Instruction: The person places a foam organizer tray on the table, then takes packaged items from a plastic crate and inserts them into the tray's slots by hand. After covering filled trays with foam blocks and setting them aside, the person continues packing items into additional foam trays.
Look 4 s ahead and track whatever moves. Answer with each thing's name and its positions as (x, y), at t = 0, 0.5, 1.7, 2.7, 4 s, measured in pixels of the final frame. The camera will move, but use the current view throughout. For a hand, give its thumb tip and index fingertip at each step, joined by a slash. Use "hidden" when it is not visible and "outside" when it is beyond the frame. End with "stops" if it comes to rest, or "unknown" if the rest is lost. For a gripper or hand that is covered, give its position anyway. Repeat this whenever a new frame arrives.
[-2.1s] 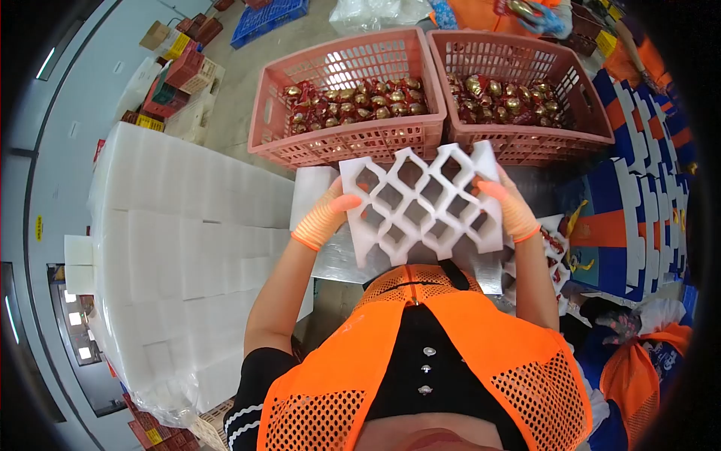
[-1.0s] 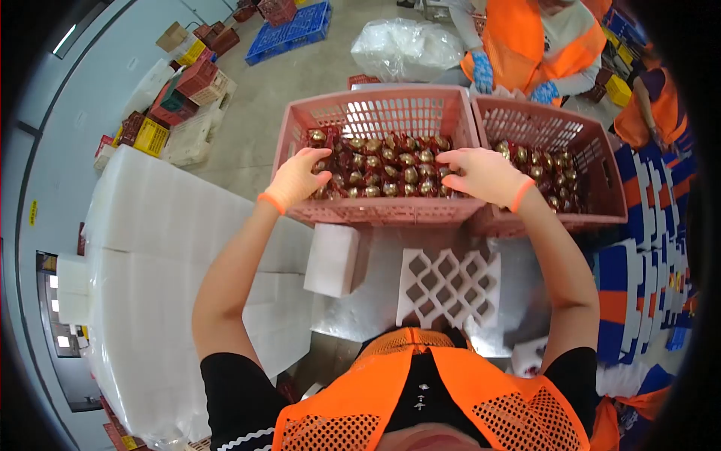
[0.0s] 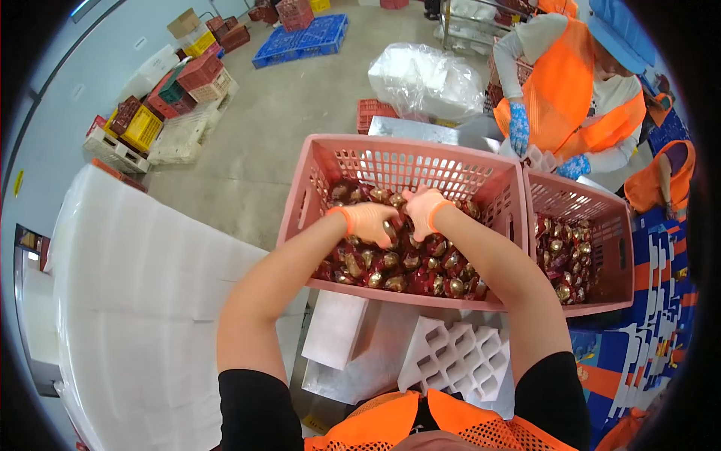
red and gold egg packet: (391, 229) (419, 272) (450, 387) (434, 336) (431, 340)
red and gold egg packet: (412, 225) (446, 249) (471, 409) (476, 382) (476, 386)
left hand: (386, 246)/(396, 224) (426, 283)/(423, 254) (452, 400)/(458, 368) (433, 352)/(437, 327) (421, 356)/(429, 347)
right hand: (422, 240)/(417, 213) (458, 262)/(445, 244) (463, 420)/(474, 380) (473, 387)/(470, 371) (474, 391)/(469, 375)

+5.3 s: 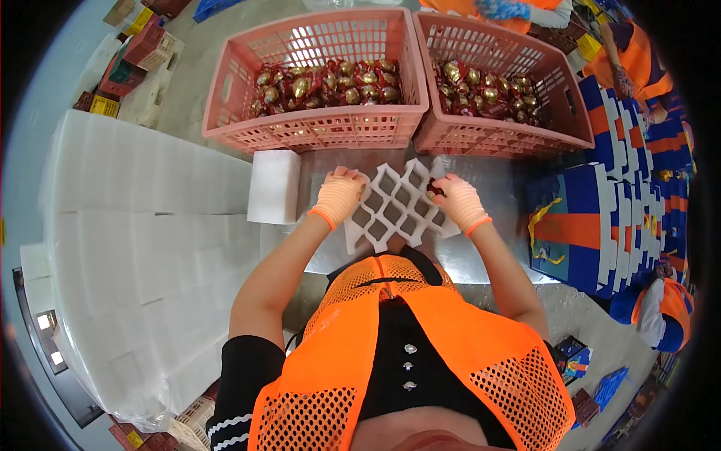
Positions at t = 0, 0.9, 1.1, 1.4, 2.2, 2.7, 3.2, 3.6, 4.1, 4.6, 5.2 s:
red and gold egg packet: hidden hidden hidden (311, 69) (360, 188) (385, 196) (398, 207) (394, 222) (425, 283) (487, 365) (507, 365)
red and gold egg packet: hidden hidden hidden (326, 79) (394, 223) (405, 236) (416, 227) (412, 246) (425, 316) (468, 366) (493, 361)
left hand: (355, 195)/(359, 187) (278, 92)/(280, 80) (303, 107)/(299, 83) (306, 82)/(306, 73) (360, 210)/(370, 175) (382, 220)/(383, 167) (400, 217)/(399, 202) (390, 208)/(391, 215) (430, 262)/(426, 264) (460, 301)/(476, 286) (463, 277)/(499, 243)
right hand: (436, 199)/(436, 189) (341, 87)/(342, 80) (328, 98)/(323, 73) (331, 90)/(321, 72) (402, 242)/(386, 187) (407, 222)/(397, 209) (420, 202)/(414, 201) (415, 225)/(405, 225) (439, 301)/(432, 292) (485, 372)/(481, 367) (503, 365)/(501, 364)

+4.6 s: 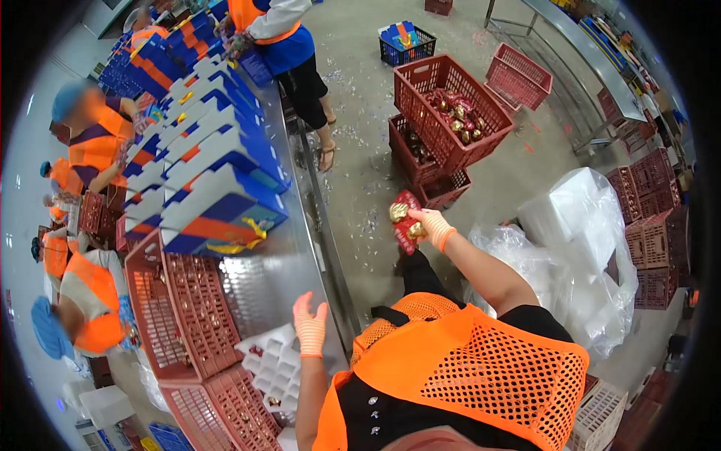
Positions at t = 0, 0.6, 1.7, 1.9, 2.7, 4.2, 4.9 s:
red and gold egg packet: (401, 210) (418, 144) hidden hidden hidden hidden hidden
red and gold egg packet: (410, 235) (419, 168) (277, 352) (260, 382) (247, 374) (272, 420) (265, 362)
red and gold egg packet: hidden hidden hidden hidden hidden (250, 417) (268, 420)
left hand: (325, 307)/(308, 294) (317, 293)/(277, 268) (282, 407)/(271, 405) outside (236, 412)/(229, 393) (258, 422)/(245, 415) (264, 423)/(263, 416)
right hand: (408, 210)/(408, 213) (419, 152)/(421, 153) (272, 349)/(271, 347) (258, 383)/(256, 376) (242, 375)/(243, 368) (259, 418)/(244, 414) (265, 367)/(258, 357)

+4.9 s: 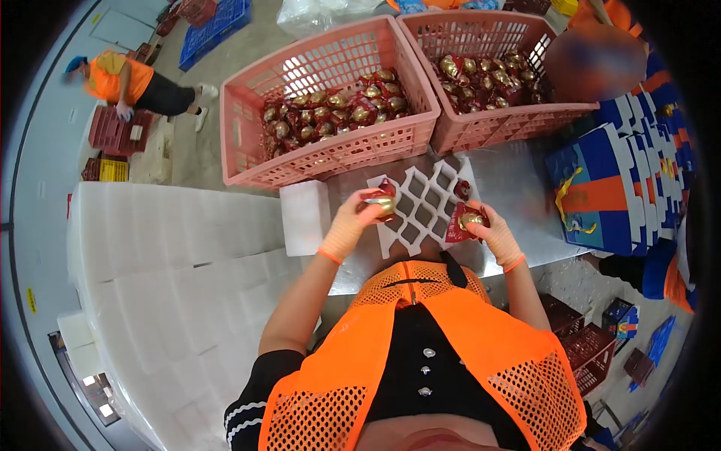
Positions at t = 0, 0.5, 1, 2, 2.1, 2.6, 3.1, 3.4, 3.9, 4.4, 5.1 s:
red and gold egg packet: (469, 221) (466, 221) (474, 184) (445, 176) stops
red and gold egg packet: (381, 206) (396, 202) (396, 201) (393, 207) (393, 209) (413, 187) (417, 191) (414, 192) (407, 196) (409, 199) (414, 191)
left hand: (381, 205)/(380, 193) (404, 220)/(403, 204) (403, 214)/(401, 192) (400, 221)/(395, 199) (399, 220)/(395, 200) (417, 200)/(415, 177) (416, 209)/(423, 193) (412, 211)/(423, 194) (406, 207)/(420, 187) (407, 211)/(420, 196) (419, 192)/(420, 187)
right hand: (469, 226)/(468, 206) (467, 224)/(467, 204) (473, 194)/(480, 171) (448, 188)/(441, 174) (449, 184)/(448, 176) (446, 187)/(443, 182) (448, 186)/(444, 181) (445, 187)/(442, 183) (445, 189)/(444, 182) (446, 189)/(443, 183) (451, 188)/(446, 182)

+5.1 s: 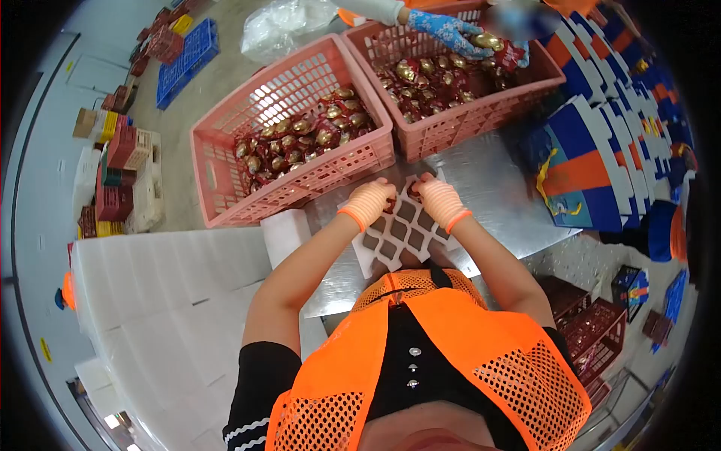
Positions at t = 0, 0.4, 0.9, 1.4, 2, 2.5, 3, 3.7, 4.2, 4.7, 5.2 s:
red and gold egg packet: hidden hidden hidden hidden (247, 198) (349, 240) (380, 223) (383, 221) (383, 225) stops
red and gold egg packet: hidden hidden hidden (312, 125) (292, 142) (432, 223) (438, 225) (447, 222) (444, 228) stops
left hand: (390, 205)/(392, 200) (386, 216)/(389, 205) (243, 172)/(239, 163) (251, 172)/(253, 156) (240, 210)/(241, 173) (357, 249)/(354, 224) (378, 233)/(381, 213) (375, 226)/(382, 216) stops
right hand: (422, 196)/(416, 191) (416, 196)/(414, 194) (316, 147)/(308, 144) (337, 146)/(317, 136) (304, 156)/(282, 122) (433, 233)/(428, 202) (435, 234)/(435, 209) (453, 229)/(445, 203) (438, 236)/(446, 217) (447, 244)/(447, 226) (452, 242)/(442, 226)

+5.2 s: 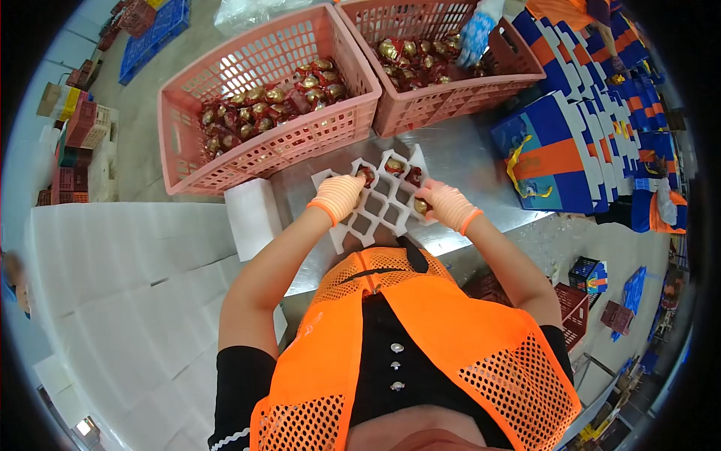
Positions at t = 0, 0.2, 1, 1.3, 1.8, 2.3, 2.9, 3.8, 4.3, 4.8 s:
red and gold egg packet: hidden hidden hidden hidden hidden (340, 46) (435, 152) (422, 186) (421, 176) (386, 183)
red and gold egg packet: hidden hidden hidden hidden hidden hidden (313, 86) (346, 216) stops
left hand: (353, 198)/(355, 187) (352, 203)/(355, 192) (249, 106)/(246, 103) (257, 114)/(262, 113) (275, 113)/(279, 112) (272, 124)/(281, 114) (305, 83)/(314, 79) (347, 237)/(352, 219) (345, 225)/(348, 215) (342, 229)/(347, 220)
right hand: (429, 215)/(419, 199) (428, 211)/(424, 203) (341, 107)/(332, 97) (278, 86)/(277, 82) (298, 99)/(291, 94) (340, 46)/(333, 35) (441, 159)/(427, 142) (428, 187)/(423, 179) (429, 179)/(424, 171) (391, 195)/(398, 172)

